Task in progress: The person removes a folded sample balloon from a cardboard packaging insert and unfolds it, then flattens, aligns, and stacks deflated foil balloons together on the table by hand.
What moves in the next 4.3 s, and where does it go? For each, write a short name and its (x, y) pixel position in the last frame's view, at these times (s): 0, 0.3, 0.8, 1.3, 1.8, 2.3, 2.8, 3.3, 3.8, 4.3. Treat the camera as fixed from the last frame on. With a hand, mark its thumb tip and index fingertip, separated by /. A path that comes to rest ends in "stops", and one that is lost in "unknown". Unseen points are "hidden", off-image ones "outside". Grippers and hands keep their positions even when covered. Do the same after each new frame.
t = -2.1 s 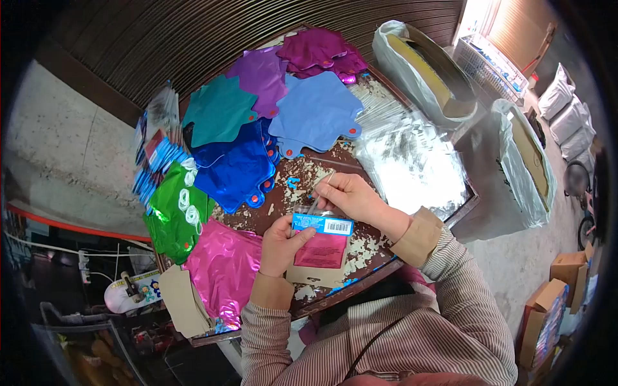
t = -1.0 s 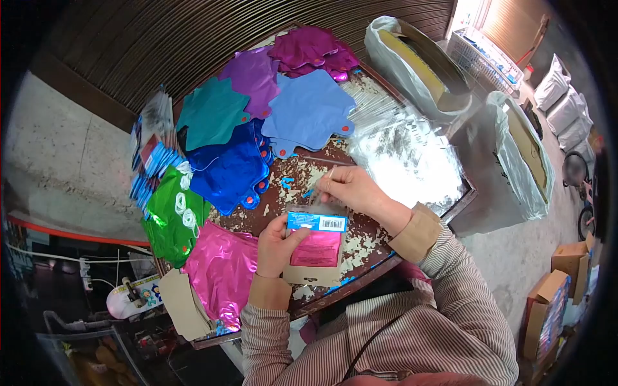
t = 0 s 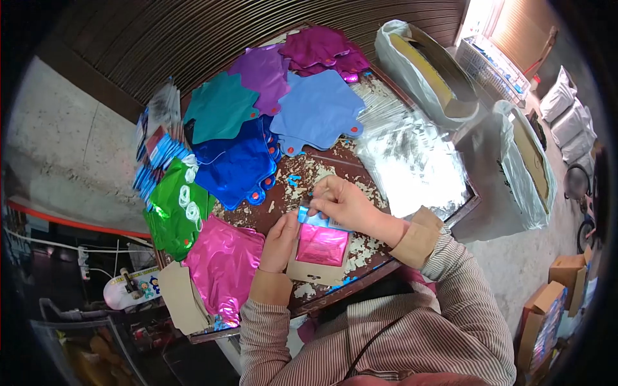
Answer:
packaged pink balloon with cardboard insert: (322, 246) (320, 247) (317, 251) (319, 247) (318, 248) (310, 253) (309, 254) (305, 248) stops
left hand: (291, 216)/(303, 213) (293, 217)/(304, 215) (304, 223)/(309, 211) (304, 228)/(308, 209) (304, 226)/(307, 211) (298, 225)/(301, 218) (292, 223)/(295, 221) (282, 217)/(287, 214) (285, 216)/(288, 214) (280, 218)/(285, 217)
right hand: (316, 206)/(313, 204) (313, 209)/(308, 206) (308, 218)/(302, 210) (322, 208)/(317, 198) (318, 208)/(318, 208) (306, 211)/(306, 214) (301, 212)/(302, 215) (314, 209)/(314, 212) stops

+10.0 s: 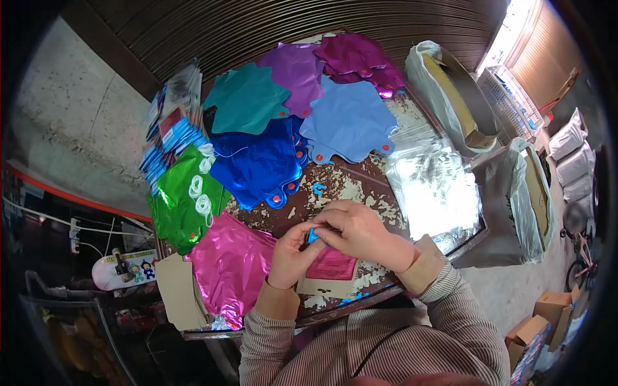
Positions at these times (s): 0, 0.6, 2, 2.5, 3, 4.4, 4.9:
packaged pink balloon with cardboard insert: (329, 264) (331, 266) (337, 263) (336, 263) (326, 250) stops
thin clear adhesive backing strip: hidden hidden hidden (324, 218) (347, 168) hidden hidden
left hand: (322, 243)/(320, 225) (323, 245)/(319, 223) (325, 246)/(323, 226) (326, 239)/(324, 222) (311, 228)/(307, 215) (297, 226)/(296, 215) (295, 232)/(294, 222)
right hand: (326, 230)/(321, 222) (328, 224)/(325, 215) (333, 219)/(336, 219) (332, 215)/(331, 216) (372, 167)/(368, 166) (338, 223)/(326, 212) (340, 223)/(330, 216)

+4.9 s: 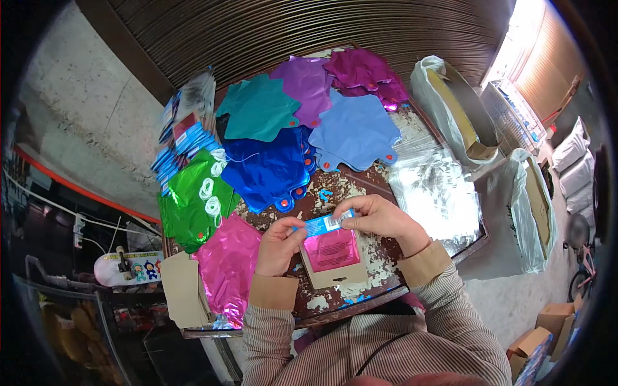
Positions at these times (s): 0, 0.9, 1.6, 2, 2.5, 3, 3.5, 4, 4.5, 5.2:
packaged pink balloon with cardboard insert: (331, 250) (326, 240) (327, 211) (319, 210) (308, 198) (315, 204) (299, 206) (304, 188) (257, 189) (177, 128)
left hand: (302, 232)/(301, 223) (292, 225)/(291, 213) (292, 217)/(299, 211) (289, 220)/(292, 212) (299, 221)/(297, 207) (285, 219)/(290, 208) (255, 211)/(267, 197) (321, 223)/(315, 208) (243, 225)/(243, 215) (156, 148)/(159, 150)
right hand: (345, 225)/(336, 218) (344, 203)/(344, 210) (357, 187)/(356, 197) (346, 200)/(350, 209) (341, 204)/(338, 208) (347, 201)/(342, 200) (341, 216)/(339, 216) (342, 212)/(340, 213) (332, 221)/(334, 221) (322, 220)/(324, 218)

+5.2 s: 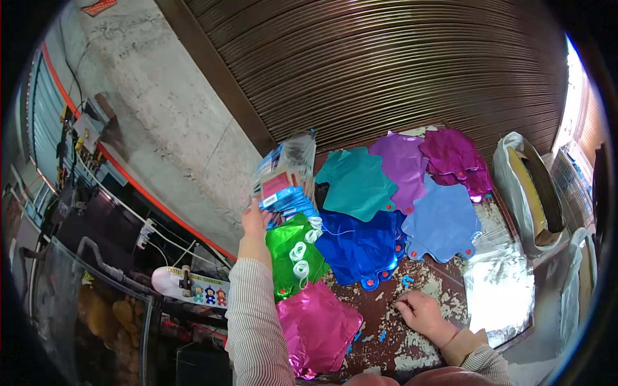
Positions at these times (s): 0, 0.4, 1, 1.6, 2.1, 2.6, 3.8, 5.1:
pink foil balloon: (316, 324) (316, 324) (316, 324) (316, 324) (316, 324) (316, 324) (318, 332) (298, 345)
left hand: (256, 202)/(258, 203) (275, 215)/(269, 213) (422, 325)/(423, 323) outside outside outside (316, 342)/(314, 342) (325, 376)/(315, 368)
right hand: (400, 304)/(402, 302) (401, 304)/(402, 301) (430, 293)/(414, 297) (407, 300)/(399, 305) (401, 310)/(398, 313) (398, 315)/(396, 317) (540, 241)/(519, 228) (321, 325)/(324, 323)

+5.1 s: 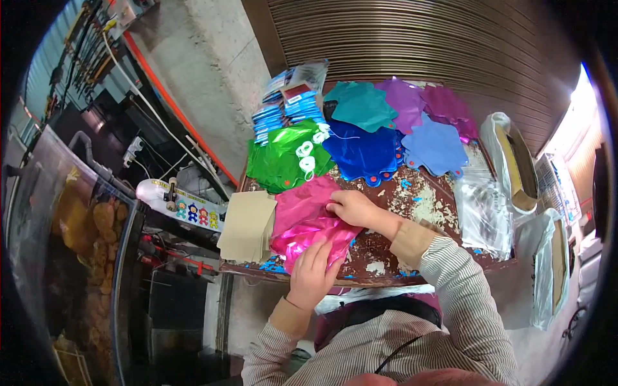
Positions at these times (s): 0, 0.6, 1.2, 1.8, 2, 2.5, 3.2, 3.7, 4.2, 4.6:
pink foil balloon: (313, 218) (305, 217) (307, 219) (308, 220) (309, 220) (312, 220) (313, 215) (379, 110) (413, 189) (414, 222)
left hand: (337, 258)/(330, 244) (337, 252)/(327, 239) (338, 258)/(320, 250) (317, 252)/(299, 236) (315, 252)/(299, 237) (304, 236)/(297, 231) (318, 247)/(311, 243) (334, 236)/(311, 217) (320, 233)/(309, 211) (374, 235)/(376, 212)
right hand: (331, 207)/(333, 207) (329, 215)/(328, 215) (331, 216)/(330, 215) (323, 229)/(329, 224) (322, 226)/(328, 221) (318, 229)/(329, 223) (329, 191)/(334, 204) (411, 108)/(407, 104) (433, 224)/(426, 226) (438, 250)/(427, 249)

